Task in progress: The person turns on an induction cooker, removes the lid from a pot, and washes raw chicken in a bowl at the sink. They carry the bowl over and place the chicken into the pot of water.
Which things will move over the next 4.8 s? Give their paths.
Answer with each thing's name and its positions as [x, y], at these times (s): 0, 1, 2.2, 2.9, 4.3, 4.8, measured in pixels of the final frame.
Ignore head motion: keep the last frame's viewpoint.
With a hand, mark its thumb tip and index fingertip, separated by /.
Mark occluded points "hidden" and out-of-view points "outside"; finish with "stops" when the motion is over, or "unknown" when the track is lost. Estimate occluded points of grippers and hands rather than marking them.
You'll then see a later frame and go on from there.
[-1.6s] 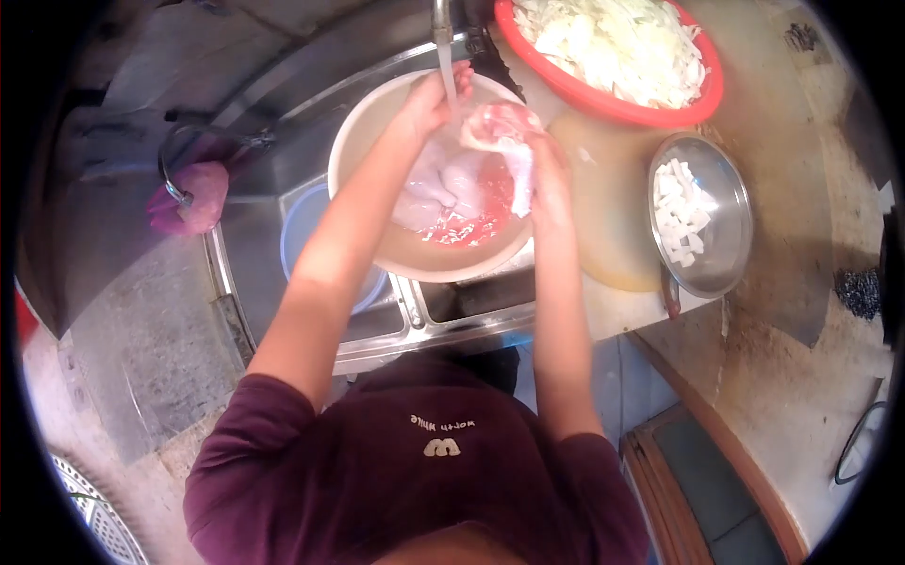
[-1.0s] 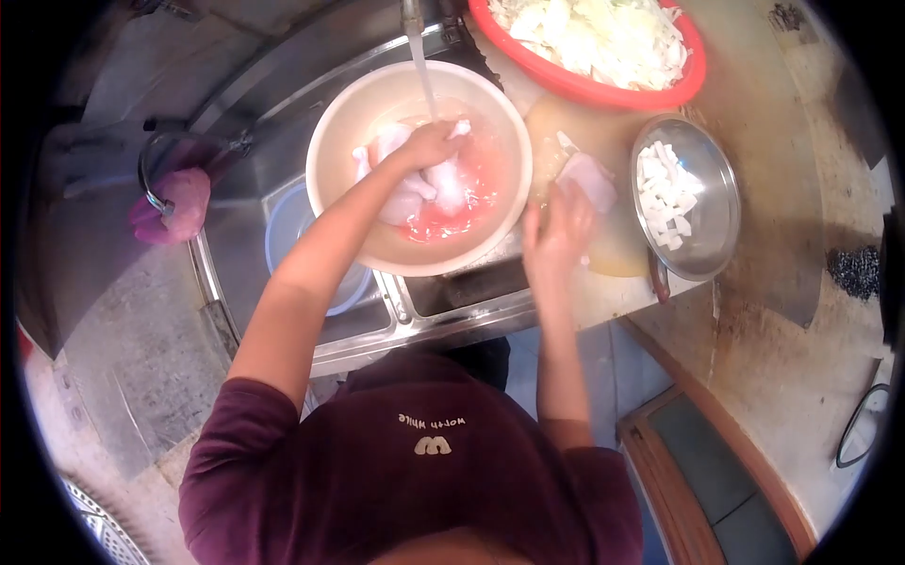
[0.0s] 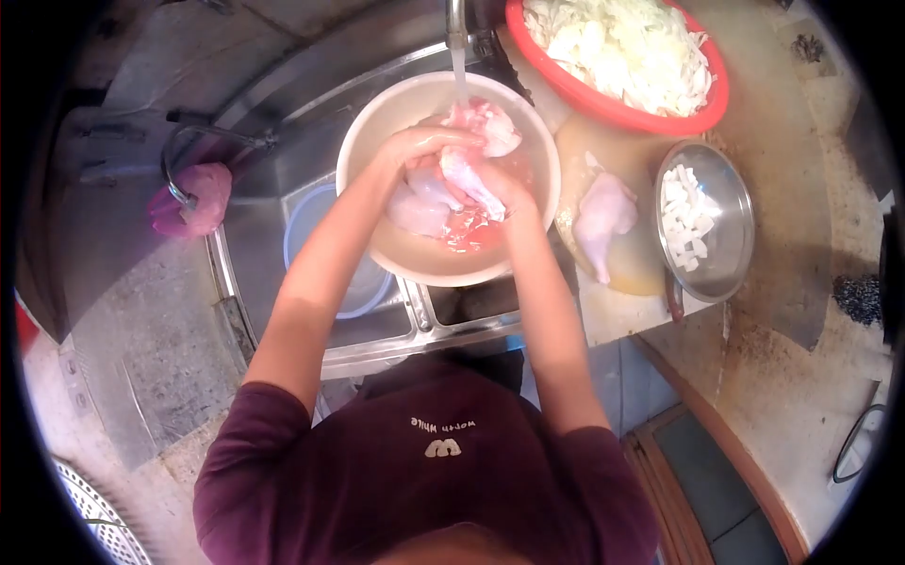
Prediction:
raw chicken leg: [477, 150] [450, 131] [494, 137] [625, 189] [620, 177] [620, 177]
raw chicken leg: [427, 184] [427, 184] [427, 184] [438, 178] [469, 148] [467, 140]
left hand: [479, 136]/[485, 122] [428, 80]/[447, 101] [472, 57]/[479, 87] [445, 167]/[435, 128] [457, 98]/[472, 109] [454, 103]/[474, 104]
right hand: [469, 143]/[448, 166] [484, 98]/[464, 103] [485, 176]/[491, 157] [617, 243]/[641, 221] [497, 116]/[486, 116] [456, 142]/[485, 111]

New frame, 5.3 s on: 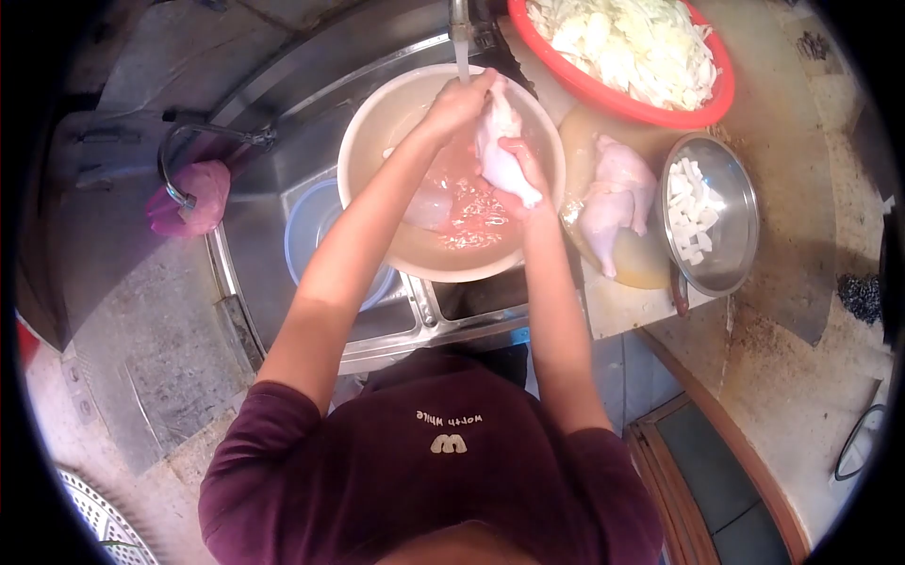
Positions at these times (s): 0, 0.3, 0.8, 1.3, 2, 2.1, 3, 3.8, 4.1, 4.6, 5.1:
raw chicken leg: [502, 145] [485, 155] [578, 161] [621, 180] stops
raw chicken leg: [428, 208] [428, 208] [428, 208] [427, 201] [436, 209] [448, 184] [494, 137] [477, 98] [470, 84] [557, 102] [579, 122]
left hand: [493, 75]/[501, 93] [495, 87]/[491, 102] [485, 113]/[483, 115] [428, 209]/[431, 164] [448, 202]/[451, 167] [463, 176]/[464, 148] [511, 92]/[500, 96] [421, 53]/[423, 56] [463, 35]/[463, 38] [496, 39]/[496, 49] [502, 42]/[492, 50]
right hand: [499, 140]/[485, 125] [477, 149]/[463, 150] [574, 192]/[571, 181] [624, 231]/[630, 227] [445, 77]/[438, 84] [450, 69]/[443, 75] [504, 122]/[502, 112] [462, 71]/[460, 75] [442, 84]/[451, 80] [546, 100]/[523, 98] [563, 136]/[541, 133]

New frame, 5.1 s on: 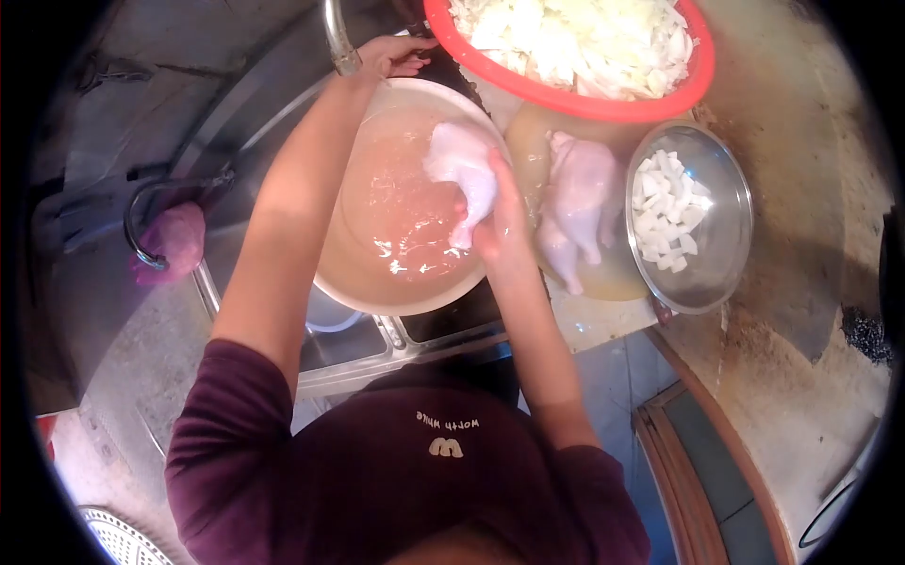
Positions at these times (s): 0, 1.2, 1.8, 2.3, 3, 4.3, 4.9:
beige plastic basin: [407, 196] [388, 211] [361, 234] [364, 236] [403, 227] [412, 221] [413, 224]
raw chicken leg: [583, 188] [583, 188] [583, 188] [583, 188] [583, 188] [569, 193] [370, 277]
raw chicken leg: [464, 167] [480, 266] [448, 300] [436, 335] [500, 300] [401, 279] [401, 279]
left hand: [436, 42]/[428, 52] [273, 200]/[271, 188] [250, 208]/[239, 168] [372, 208]/[347, 131] [292, 235]/[290, 216] [304, 245]/[301, 232] [305, 246]/[301, 233]
right hand: [495, 151]/[473, 149] [477, 265]/[482, 246] [450, 298]/[445, 283] [416, 308]/[407, 303] [494, 304]/[503, 281] [557, 232]/[562, 212] [468, 284]/[471, 269]

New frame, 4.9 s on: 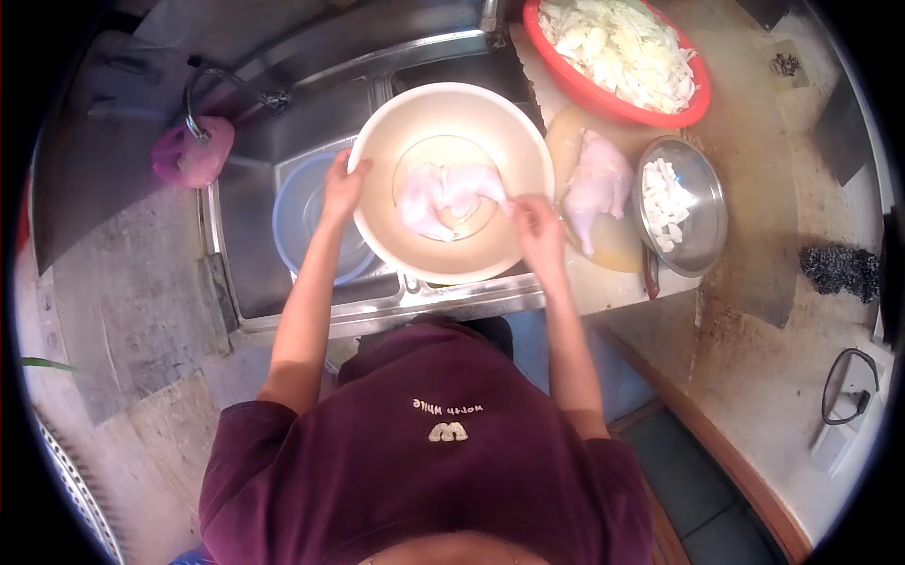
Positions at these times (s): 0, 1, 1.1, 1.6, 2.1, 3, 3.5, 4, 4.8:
beige plastic basin: [451, 182] [452, 183] [452, 182] [450, 182] [452, 184] [451, 184] [451, 184] [453, 187] [466, 223]
raw chicken leg: [585, 205] [571, 201] [527, 203] [440, 166] [440, 166] [440, 166] [440, 166] hidden hidden
raw chicken leg: [607, 162] [607, 162] [607, 162] [607, 162] [602, 165] [596, 164] [494, 167] [466, 460] [466, 460]
right hand: [517, 213]/[520, 204] [572, 221]/[576, 207] [539, 225]/[535, 210] [485, 211]/[486, 199] [601, 207]/[614, 212] [605, 193]/[601, 206] [519, 196]/[515, 215] [527, 244]/[527, 249] [506, 303]/[507, 281]

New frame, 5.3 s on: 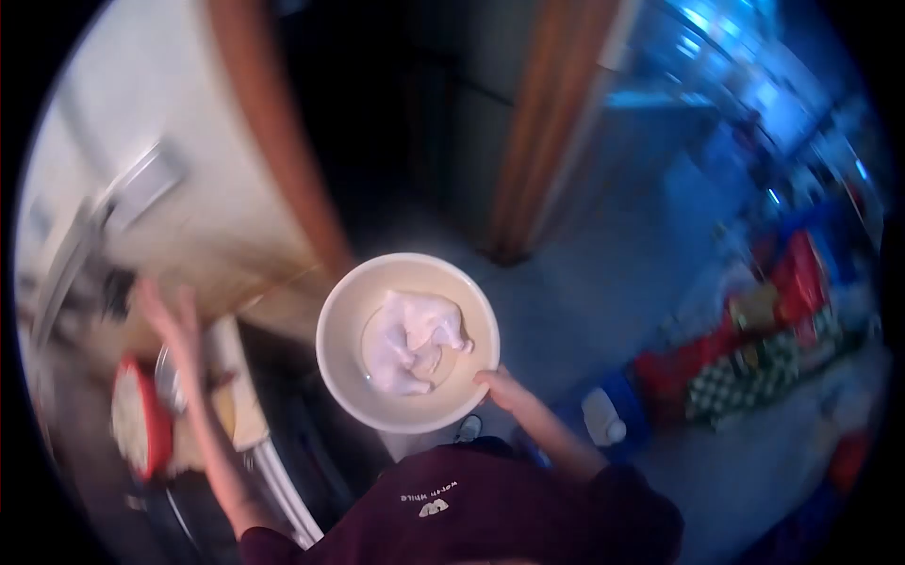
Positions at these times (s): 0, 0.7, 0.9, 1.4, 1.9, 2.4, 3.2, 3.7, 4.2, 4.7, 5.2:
beige plastic basin: [407, 343] [646, 252] [664, 250] [698, 223] [716, 182] [728, 171] [733, 148] [734, 140] [735, 134] [743, 140] [746, 140]
left hand: [180, 296]/[149, 288] [415, 190]/[409, 188] [616, 179]/[615, 180] [580, 213]/[576, 218] [665, 158]/[662, 161] [665, 165]/[661, 168] [718, 127]/[716, 129] [691, 142]/[690, 142] [706, 126]/[704, 128] [715, 137]/[714, 138] [720, 136]/[718, 138]
right hand: [475, 377]/[467, 373] [651, 297]/[650, 296] [669, 287]/[666, 289] [705, 246]/[703, 248] [720, 196]/[718, 198] [735, 182]/[733, 185] [738, 155]/[737, 157] [741, 148]/[739, 150] [741, 142]/[740, 143] [749, 148]/[747, 149] [751, 146]/[750, 148]

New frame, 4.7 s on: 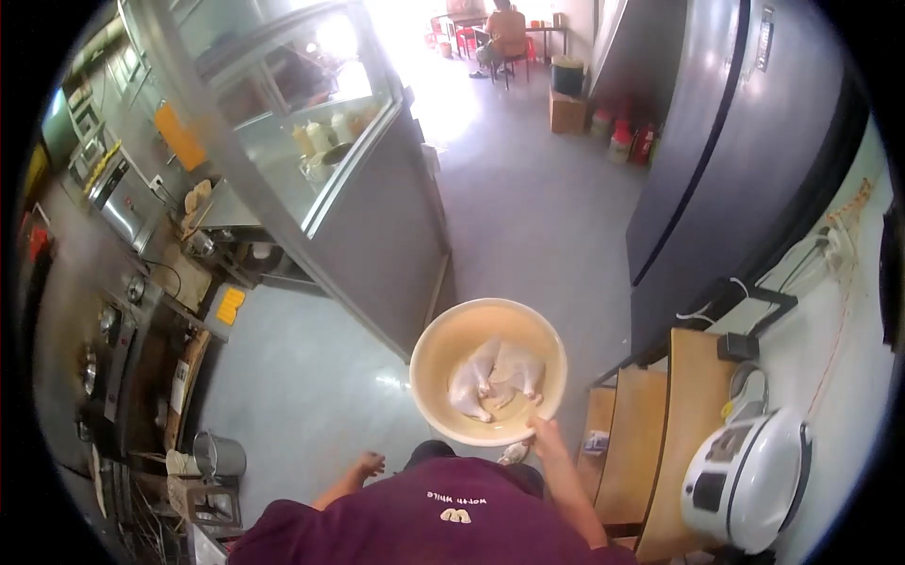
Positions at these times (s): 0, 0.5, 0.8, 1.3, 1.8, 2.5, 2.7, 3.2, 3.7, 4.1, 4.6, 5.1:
beige plastic basin: [488, 371] [518, 262] [521, 215] [530, 175] [532, 163] [503, 186] [496, 190] [503, 180] [448, 280] [385, 391] [292, 435] [226, 437]
left hand: [383, 455]/[383, 460] [410, 371]/[409, 377] [411, 278]/[410, 286] [444, 280]/[442, 289] [472, 234]/[471, 241] [459, 297]/[459, 307] [472, 328]/[473, 338] [469, 274]/[470, 282] [464, 419]/[469, 422] [476, 466]/[482, 461] [486, 467]/[488, 464] [347, 553]/[353, 550]
right hand: [529, 420]/[526, 415] [550, 302]/[546, 301] [550, 243]/[545, 245] [565, 190]/[558, 193] [570, 173]/[567, 180] [542, 190]/[539, 197] [535, 190]/[532, 199] [539, 177]/[535, 185] [489, 259]/[487, 265] [414, 341]/[412, 347] [305, 389]/[306, 394] [238, 406]/[240, 408]

